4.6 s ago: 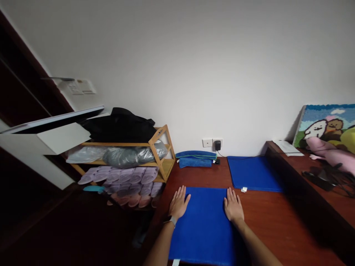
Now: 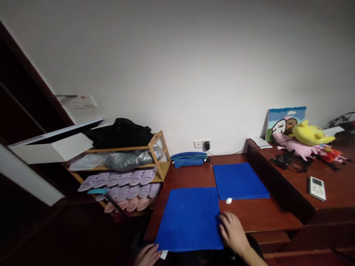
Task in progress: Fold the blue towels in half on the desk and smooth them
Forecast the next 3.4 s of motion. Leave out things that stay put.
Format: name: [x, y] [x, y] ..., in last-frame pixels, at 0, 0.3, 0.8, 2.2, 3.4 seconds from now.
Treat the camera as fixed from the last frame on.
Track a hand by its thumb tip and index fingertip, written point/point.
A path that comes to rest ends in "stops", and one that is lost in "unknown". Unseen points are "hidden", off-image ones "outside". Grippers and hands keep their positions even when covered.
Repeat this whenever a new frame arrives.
blue towel: [190, 218] [191, 216] [188, 216] [236, 185] [236, 180]
left hand: [158, 244]/[155, 242] [158, 244]/[154, 239] [157, 245]/[156, 234] [213, 159]/[209, 160] [222, 195]/[223, 196]
right hand: [221, 227]/[217, 215] [220, 246]/[208, 236] [220, 237]/[212, 231] [265, 157]/[262, 158] [264, 192]/[261, 190]

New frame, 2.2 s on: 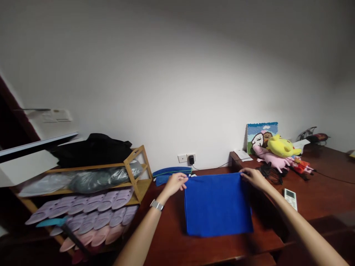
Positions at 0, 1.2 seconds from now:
blue towel: [217, 205] [221, 198]
left hand: [190, 177]/[188, 179] [203, 218]/[206, 219]
right hand: [241, 173]/[239, 174] [248, 210]/[246, 208]

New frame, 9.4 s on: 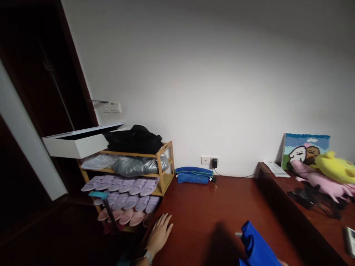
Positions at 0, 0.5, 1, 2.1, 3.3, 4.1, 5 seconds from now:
blue towel: hidden [201, 175] [192, 173] [191, 178] outside outside [225, 257]
stack of blue towels: hidden [204, 180] [194, 178] [193, 174] stops

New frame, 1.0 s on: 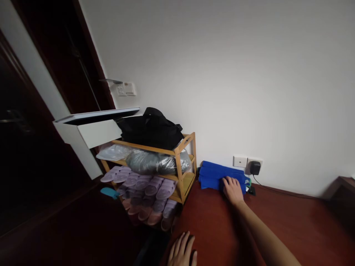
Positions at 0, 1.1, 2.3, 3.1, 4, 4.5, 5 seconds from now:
blue towel: [221, 176] [221, 183] outside outside outside outside outside
right hand: [227, 188]/[222, 179] [223, 177]/[221, 180] unknown

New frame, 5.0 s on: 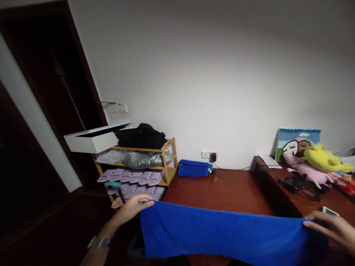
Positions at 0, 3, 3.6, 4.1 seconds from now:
blue towel: [227, 236] [217, 221] stops
left hand: [153, 204]/[152, 201] [178, 197]/[180, 193] stops
right hand: [305, 221]/[309, 220] [234, 217]/[233, 206] [218, 192]/[213, 188] [260, 196]/[259, 196]

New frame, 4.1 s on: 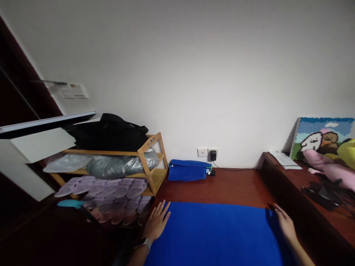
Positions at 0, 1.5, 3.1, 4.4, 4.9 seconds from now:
left hand: [169, 213]/[169, 202] [166, 213]/[167, 203] [164, 241]/[166, 227] [172, 215]/[171, 203] [173, 214]/[171, 203]
right hand: [276, 208]/[272, 205] [270, 218]/[275, 209] unknown

